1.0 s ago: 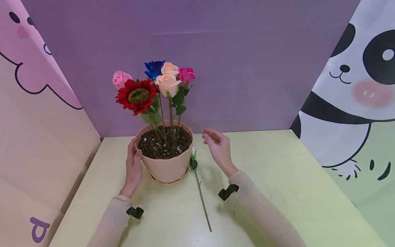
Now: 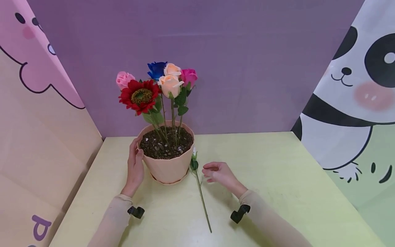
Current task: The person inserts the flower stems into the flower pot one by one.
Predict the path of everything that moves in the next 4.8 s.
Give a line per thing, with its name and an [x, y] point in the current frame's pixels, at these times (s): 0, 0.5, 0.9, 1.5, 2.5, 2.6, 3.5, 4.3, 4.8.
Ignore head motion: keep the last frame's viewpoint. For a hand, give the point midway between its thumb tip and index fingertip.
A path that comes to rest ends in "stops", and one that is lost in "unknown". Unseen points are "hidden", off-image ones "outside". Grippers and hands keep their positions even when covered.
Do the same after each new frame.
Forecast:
white artificial rose with green stem: [197, 178] [197, 177] [196, 177] [199, 174] [214, 155] [216, 152] [239, 129] [239, 120] [218, 121]
right hand: [211, 168] [205, 179] [204, 180] [206, 177] [219, 160] [220, 159] [236, 133] [229, 123] [210, 128]

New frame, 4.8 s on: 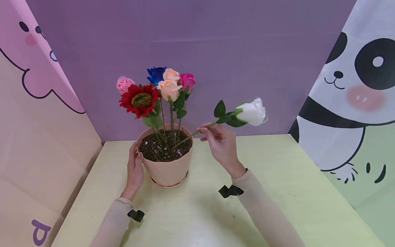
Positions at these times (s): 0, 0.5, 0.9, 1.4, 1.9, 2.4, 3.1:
white artificial rose with green stem: [216, 123] [193, 119] [192, 114] [178, 115] [171, 114] [167, 113] [167, 111]
right hand: [208, 130] [190, 130] [189, 126] [180, 130] [176, 129] [176, 129] [194, 131]

